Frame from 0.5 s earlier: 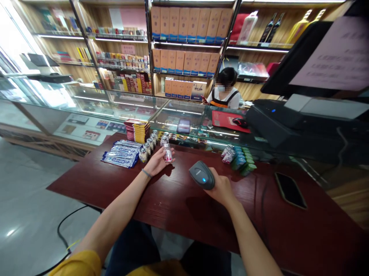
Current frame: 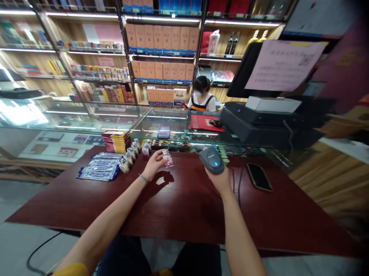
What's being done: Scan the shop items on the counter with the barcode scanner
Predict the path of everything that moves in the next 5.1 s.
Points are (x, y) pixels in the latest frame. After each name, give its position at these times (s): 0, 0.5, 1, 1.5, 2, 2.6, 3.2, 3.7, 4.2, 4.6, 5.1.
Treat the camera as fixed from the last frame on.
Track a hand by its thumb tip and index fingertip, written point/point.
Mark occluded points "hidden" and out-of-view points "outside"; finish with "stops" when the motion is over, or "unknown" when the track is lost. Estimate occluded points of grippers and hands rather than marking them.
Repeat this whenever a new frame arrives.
gray barcode scanner: (212, 161) (237, 159) (242, 160) (236, 161) (210, 161) (187, 170) (180, 174) (174, 182) (184, 172) (204, 163) (233, 159)
small purple-and-white gum bottle: (167, 158) (205, 159) (209, 158) stops
small purple-and-white gum bottle: (146, 150) (146, 150) (146, 150) (146, 150) (145, 151) (147, 150) (152, 158) (152, 156) (152, 155) (167, 158) (202, 163)
left hand: (168, 159)/(165, 151) (205, 163)/(204, 155) (209, 163)/(208, 155) (203, 164)/(201, 155) (149, 156)/(144, 149) (151, 156)/(146, 146) (148, 154)/(151, 147) unknown
right hand: (204, 167)/(209, 159) (226, 162)/(228, 163) (230, 162)/(233, 165) (225, 162)/(228, 167) (201, 167)/(204, 167) (184, 177)/(186, 169) (182, 181)/(182, 168) (178, 188)/(177, 179) (184, 179)/(186, 170) (199, 170)/(203, 159) (223, 163)/(226, 162)

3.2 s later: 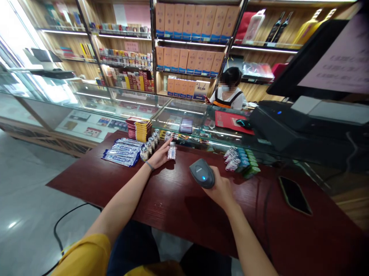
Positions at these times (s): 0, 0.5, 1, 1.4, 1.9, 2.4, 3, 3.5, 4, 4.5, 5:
gray barcode scanner: (202, 174) (194, 181) (207, 172) (233, 167) (274, 170) (292, 175) (285, 174) (244, 165) (217, 165) (208, 170) (196, 179)
small purple-and-white gum bottle: (172, 151) (172, 149) (173, 148) (189, 154) (228, 166) (235, 168) (236, 171) stops
small purple-and-white gum bottle: (168, 138) (168, 138) (168, 138) (168, 138) (168, 138) (168, 138) (168, 138) (169, 137) (169, 137) (176, 152) (174, 154)
right hand: (203, 182)/(206, 169) (199, 188)/(198, 179) (207, 180)/(210, 171) (225, 174)/(232, 162) (259, 172)/(263, 172) (278, 174)/(285, 170) (270, 173)/(284, 169) (234, 170)/(243, 161) (215, 173)/(216, 164) (207, 178)/(210, 170) (199, 189)/(199, 180)

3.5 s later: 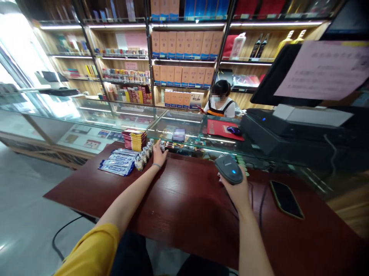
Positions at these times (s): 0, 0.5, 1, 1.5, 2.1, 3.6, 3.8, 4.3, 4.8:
gray barcode scanner: (229, 169) (204, 171) (198, 176) (186, 186) (213, 172) hidden (234, 167) (193, 174) (184, 183)
small purple-and-white gum bottle: (163, 146) (163, 146) (169, 160) (167, 162) (179, 161) (229, 185) (225, 185) stops
left hand: (167, 150)/(161, 140) (166, 149)/(163, 141) (166, 159)/(166, 149) (166, 160)/(167, 151) (180, 161)/(177, 151) (224, 188)/(218, 172) (199, 173)/(194, 161) (145, 160)/(136, 151) (142, 165)/(136, 157)
right hand: (220, 174)/(228, 166) (203, 179)/(204, 170) (197, 184)/(200, 176) (190, 195)/(190, 186) (210, 180)/(215, 168) unknown

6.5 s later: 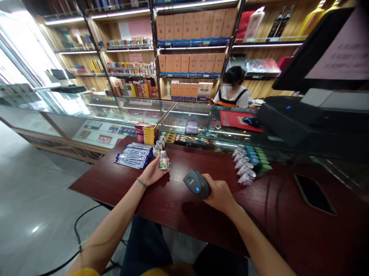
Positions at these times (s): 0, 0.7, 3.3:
gray barcode scanner: (197, 185) (252, 165) (237, 169)
small green-and-white gum bottle: (164, 161) (183, 158) hidden
left hand: (162, 156)/(166, 157) (184, 159)/(180, 151) (167, 147)/(165, 143)
right hand: (203, 192)/(200, 180) (240, 171)/(247, 162) (224, 175)/(227, 169)

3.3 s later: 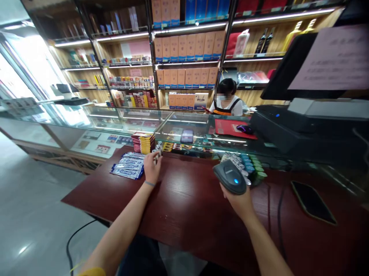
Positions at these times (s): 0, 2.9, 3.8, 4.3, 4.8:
gray barcode scanner: (231, 177) hidden (302, 177) (283, 176) (243, 179)
small green-and-white gum bottle: (156, 156) (185, 167) (226, 162) stops
left hand: (162, 156)/(160, 152) (187, 172)/(184, 166) (226, 168)/(225, 163) (207, 161)/(204, 154) (158, 155)/(150, 148)

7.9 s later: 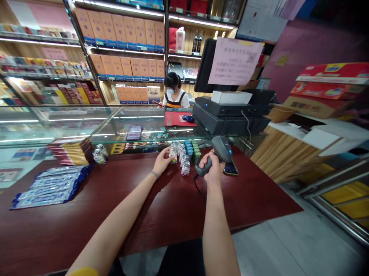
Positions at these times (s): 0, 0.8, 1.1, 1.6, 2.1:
gray barcode scanner: (221, 150) (218, 150) (209, 151) (177, 158) (149, 178)
left hand: (175, 157)/(172, 148) (178, 161)/(174, 153) (164, 158)/(158, 149) (102, 161)/(93, 155) (111, 164)/(99, 152)
right hand: (210, 151)/(211, 153) (207, 151)/(209, 153) (197, 153)/(200, 155) (166, 164)/(170, 172) (149, 185)/(149, 176)

